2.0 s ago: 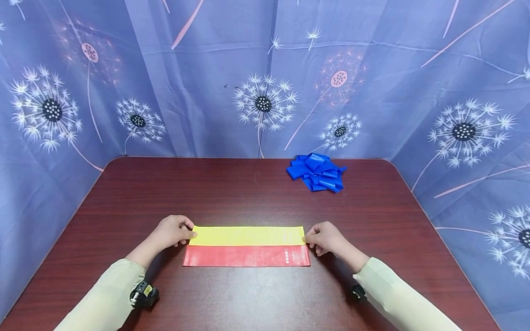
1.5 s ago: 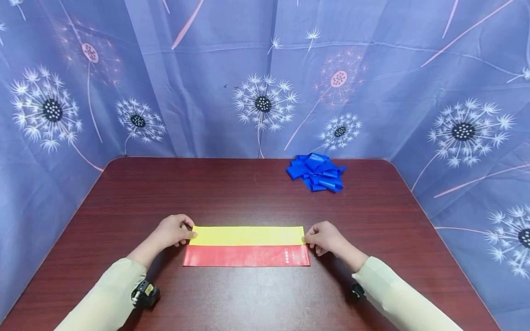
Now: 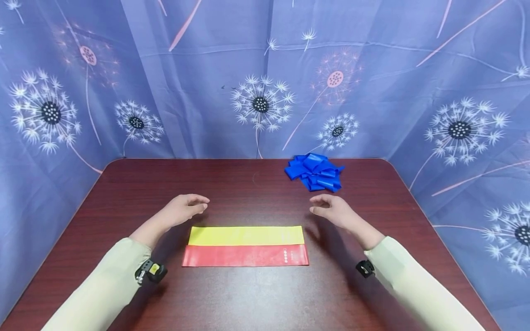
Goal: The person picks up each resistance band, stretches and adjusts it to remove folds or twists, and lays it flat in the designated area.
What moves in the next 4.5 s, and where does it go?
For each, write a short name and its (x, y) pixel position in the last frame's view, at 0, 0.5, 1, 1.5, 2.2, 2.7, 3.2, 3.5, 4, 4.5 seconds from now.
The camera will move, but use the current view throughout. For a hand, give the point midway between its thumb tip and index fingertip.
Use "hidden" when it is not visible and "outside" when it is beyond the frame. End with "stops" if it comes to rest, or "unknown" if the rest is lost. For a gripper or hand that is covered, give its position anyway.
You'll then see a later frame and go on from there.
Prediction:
blue resistance band: (323, 178) (323, 178) (323, 178) (323, 178) (323, 178) (319, 179) (319, 176) (317, 176) (315, 186) (299, 197)
left hand: (210, 205) (232, 192) (242, 181) (250, 178) (254, 180) (254, 185) (253, 184) (254, 185) (272, 195) (273, 197)
right hand: (313, 204) (322, 181) (328, 168) (335, 166) (335, 167) (333, 173) (329, 166) (325, 167) (303, 191) (279, 208)

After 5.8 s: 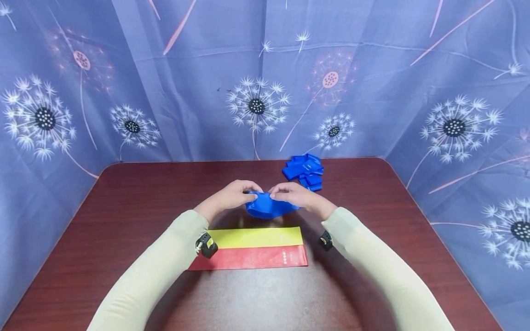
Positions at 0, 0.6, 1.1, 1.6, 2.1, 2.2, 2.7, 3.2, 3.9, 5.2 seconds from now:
blue resistance band: (270, 206) (269, 199) (266, 201) (264, 205) (265, 205) (264, 203) (261, 205) (256, 199) (251, 199) (248, 205)
left hand: (263, 195) (250, 194) (244, 195) (254, 206) (262, 206) (258, 202) (239, 190) (218, 176) (203, 187) (200, 200)
right hand: (273, 196) (295, 184) (300, 185) (280, 187) (279, 185) (283, 185) (299, 206) (305, 217) (303, 205) (302, 199)

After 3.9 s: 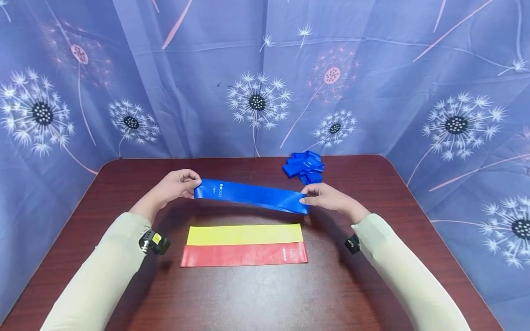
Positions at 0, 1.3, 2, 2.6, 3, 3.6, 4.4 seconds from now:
blue resistance band: (251, 196) (248, 202) (245, 209) (245, 214) stops
left hand: (203, 184) (200, 197) (198, 204) (197, 208) (197, 211) (196, 215) (197, 216)
right hand: (304, 202) (303, 196) (300, 205) (297, 208) (296, 209) stops

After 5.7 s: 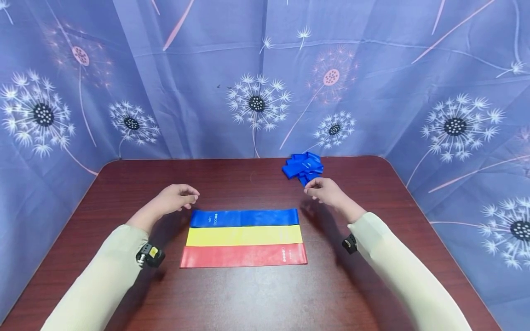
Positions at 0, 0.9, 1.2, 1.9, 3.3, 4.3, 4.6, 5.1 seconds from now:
blue resistance band: (307, 173) (307, 173) (307, 173) (303, 172) (279, 191) (251, 197) (249, 198) (247, 199)
left hand: (200, 198) (216, 183) (219, 181) (225, 184) (255, 194) (240, 191) stops
right hand: (308, 191) (306, 180) (303, 178) (296, 173) (258, 205) (268, 189) (259, 192) (255, 194)

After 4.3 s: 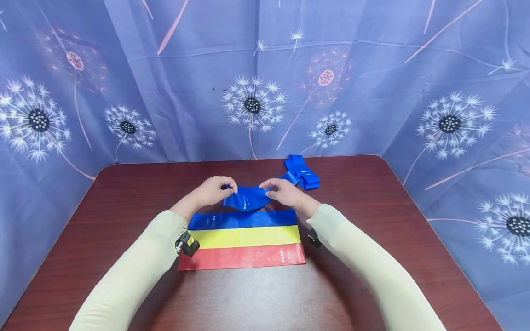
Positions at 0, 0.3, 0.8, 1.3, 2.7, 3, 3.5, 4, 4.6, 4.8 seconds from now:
left hand: (237, 192) (238, 194) (236, 194) (233, 193) (220, 198) (220, 196) (218, 199) (215, 198) (211, 195) (210, 194)
right hand: (265, 190) (256, 193) (252, 195) (258, 201) (295, 176) (297, 176) (299, 176) (301, 176) (306, 178) (307, 179)

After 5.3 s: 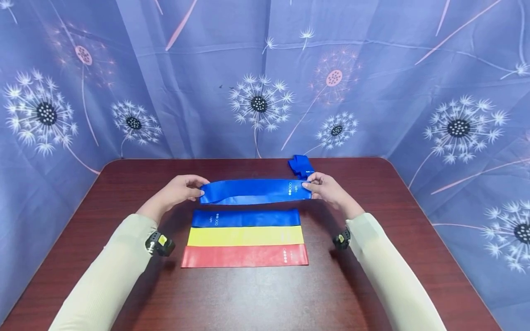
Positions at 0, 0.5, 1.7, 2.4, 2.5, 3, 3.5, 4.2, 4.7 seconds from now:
blue resistance band: (255, 191) (253, 192) (247, 197) (246, 202) stops
left hand: (209, 188) (204, 186) (201, 191) (202, 197) (201, 197) (200, 199) (199, 200) (194, 187) (205, 183)
right hand: (308, 184) (307, 184) (297, 191) (296, 196) (296, 197) (295, 198) (295, 199) (307, 180) (323, 174)

